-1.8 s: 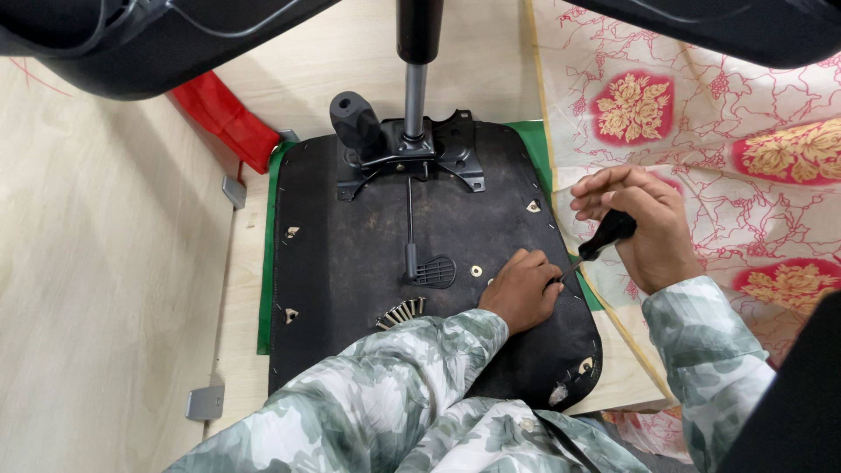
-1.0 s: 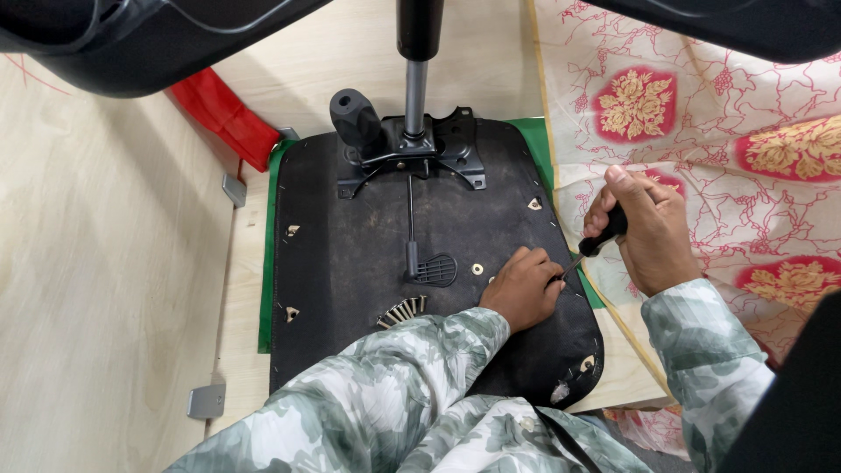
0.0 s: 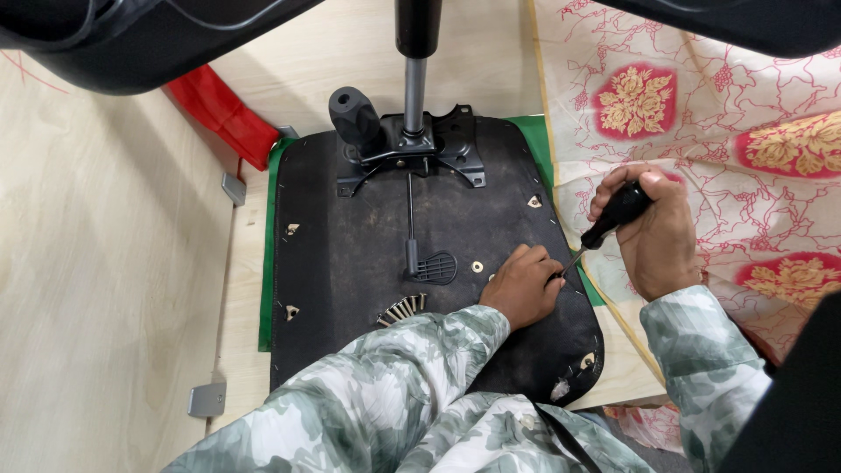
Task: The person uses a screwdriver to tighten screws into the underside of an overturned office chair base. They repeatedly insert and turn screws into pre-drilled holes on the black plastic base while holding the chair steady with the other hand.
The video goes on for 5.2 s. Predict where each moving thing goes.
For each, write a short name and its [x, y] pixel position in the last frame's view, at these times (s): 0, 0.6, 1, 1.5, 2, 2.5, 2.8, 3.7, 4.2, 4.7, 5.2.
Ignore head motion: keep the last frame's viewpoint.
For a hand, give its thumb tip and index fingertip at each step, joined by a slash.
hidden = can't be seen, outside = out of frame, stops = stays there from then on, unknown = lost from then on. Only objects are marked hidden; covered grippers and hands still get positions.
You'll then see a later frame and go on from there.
right hand: [649, 171]/[616, 182] [601, 195]/[607, 198] [612, 180]/[591, 184] [643, 171]/[607, 188] [625, 183]/[613, 195] [635, 178]/[606, 171] [629, 161]/[602, 198] [613, 185]/[596, 179] [638, 167]/[606, 183] [602, 180]/[607, 188] [617, 175]/[593, 181]

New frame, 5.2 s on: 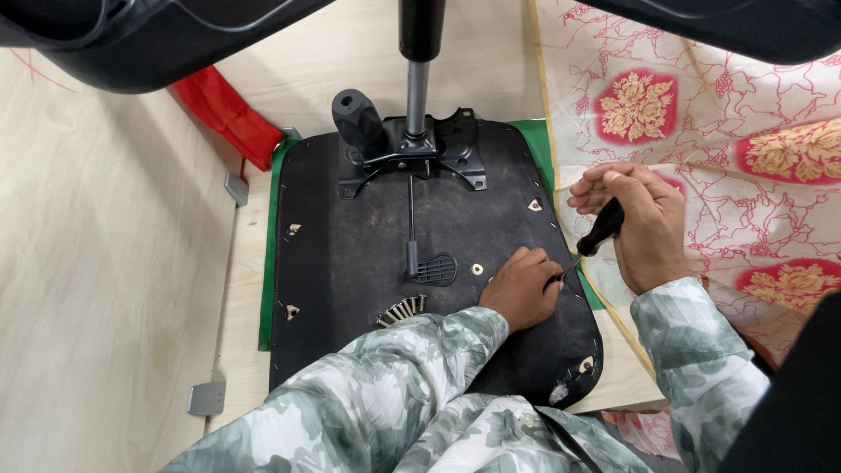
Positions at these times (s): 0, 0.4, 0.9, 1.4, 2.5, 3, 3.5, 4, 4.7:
right hand: [619, 176]/[595, 182] [650, 169]/[612, 185] [609, 181]/[607, 191] [628, 176]/[609, 196] [622, 186]/[618, 183] [640, 169]/[598, 178] [611, 179]/[616, 189] [635, 168]/[607, 199] [593, 184]/[599, 192]

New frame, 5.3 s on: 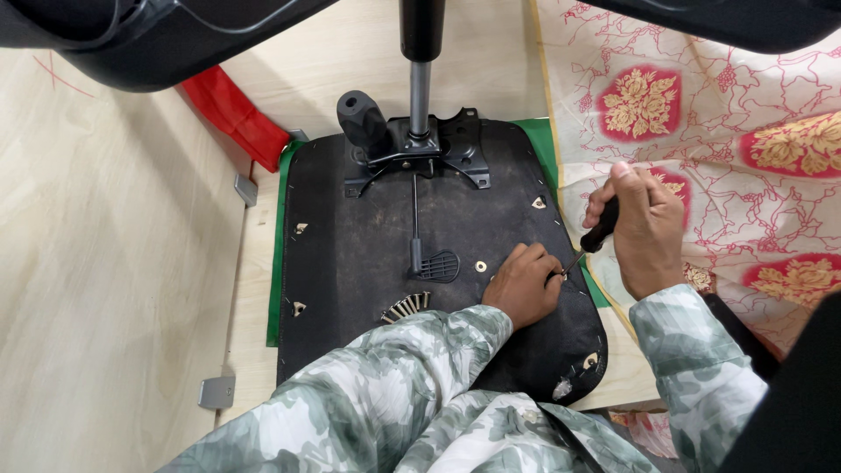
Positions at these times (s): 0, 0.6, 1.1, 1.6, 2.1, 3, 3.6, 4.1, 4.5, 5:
black-handled screwdriver: [599, 233] [600, 236] [600, 235] [598, 229] [593, 234] [597, 229] [599, 244] [598, 238] [581, 238] [591, 238]
right hand: [622, 172]/[606, 199] [617, 187]/[619, 199] [616, 169]/[604, 194] [638, 174]/[605, 181] [606, 187]/[618, 191] [636, 169]/[601, 185] [620, 189]/[614, 180] [648, 166]/[614, 197] [603, 193]/[589, 204] [612, 181]/[600, 202]

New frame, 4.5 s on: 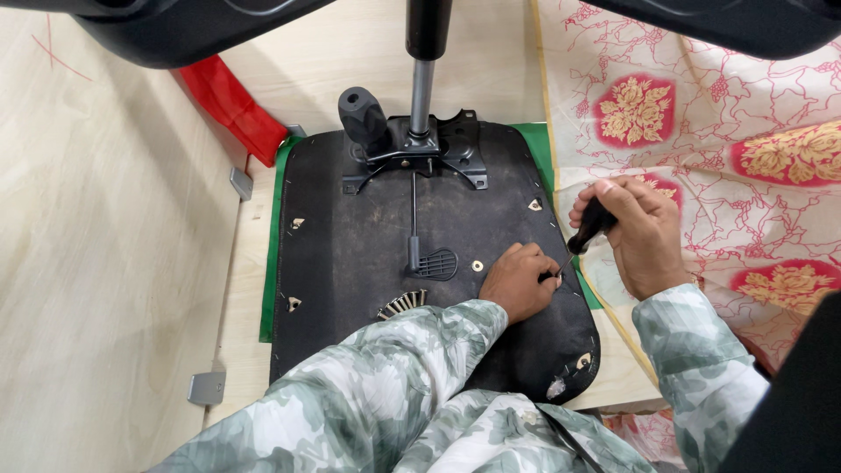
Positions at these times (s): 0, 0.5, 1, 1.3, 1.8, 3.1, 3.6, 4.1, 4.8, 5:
black-handled screwdriver: [585, 234] [594, 235] [595, 228] [597, 237] [603, 235] [602, 230] [602, 225] [611, 227] [612, 227] [598, 226]
right hand: [607, 189]/[593, 200] [617, 178]/[604, 198] [626, 172]/[599, 183] [609, 188]/[614, 201] [629, 159]/[612, 196] [653, 151]/[625, 189] [633, 177]/[624, 185] [622, 175]/[622, 172] [654, 172]/[629, 181] [628, 180]/[613, 186]

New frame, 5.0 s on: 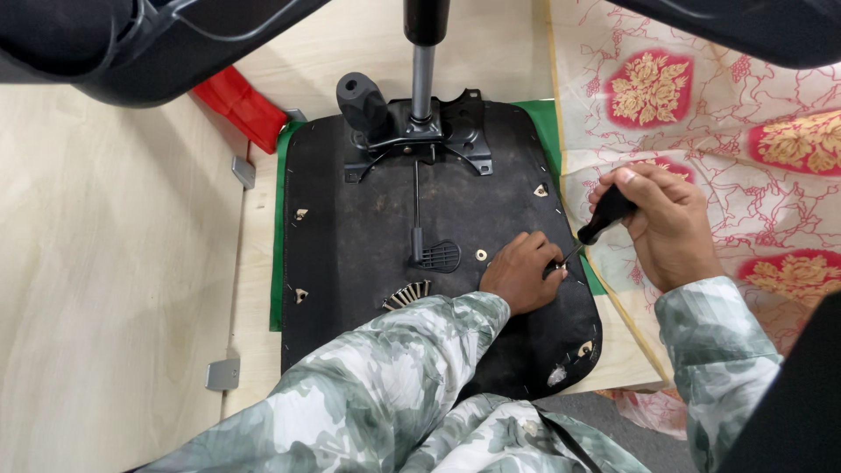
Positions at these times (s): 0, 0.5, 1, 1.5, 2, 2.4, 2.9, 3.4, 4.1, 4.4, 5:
black-handled screwdriver: [598, 225] [605, 232] [595, 220] [614, 231] [609, 227] [602, 222] [608, 231] [601, 225] [605, 226] [596, 228] [617, 232]
right hand: [629, 178]/[614, 184] [633, 173]/[623, 185] [633, 164]/[600, 178] [636, 180]/[637, 191] [659, 151]/[621, 193] [636, 172]/[619, 179] [622, 184]/[617, 186] [635, 165]/[608, 192] [622, 174]/[618, 181] [617, 148]/[595, 199] [652, 184]/[644, 193]

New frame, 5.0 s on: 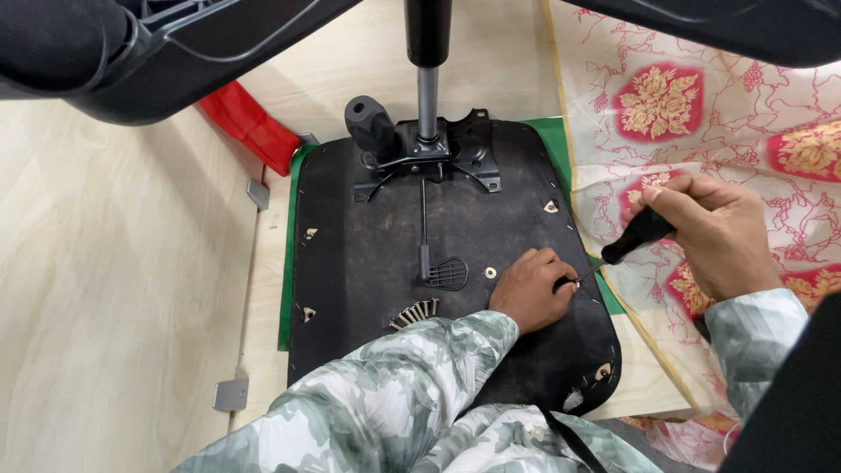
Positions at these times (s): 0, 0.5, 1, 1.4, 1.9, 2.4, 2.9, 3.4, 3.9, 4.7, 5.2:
black-handled screwdriver: [624, 244] [608, 239] [610, 237] [625, 244] [614, 240] [607, 241] [605, 246] [612, 237] [625, 239] [608, 250] [624, 245]
right hand: [657, 195]/[650, 204] [625, 176]/[594, 180] [648, 186]/[616, 193] [643, 190]/[656, 203] [641, 150]/[623, 193] [629, 205]/[621, 203] [613, 190]/[597, 200] [651, 186]/[622, 190] [644, 185]/[641, 193] [640, 206]/[611, 207] [646, 199]/[643, 203]

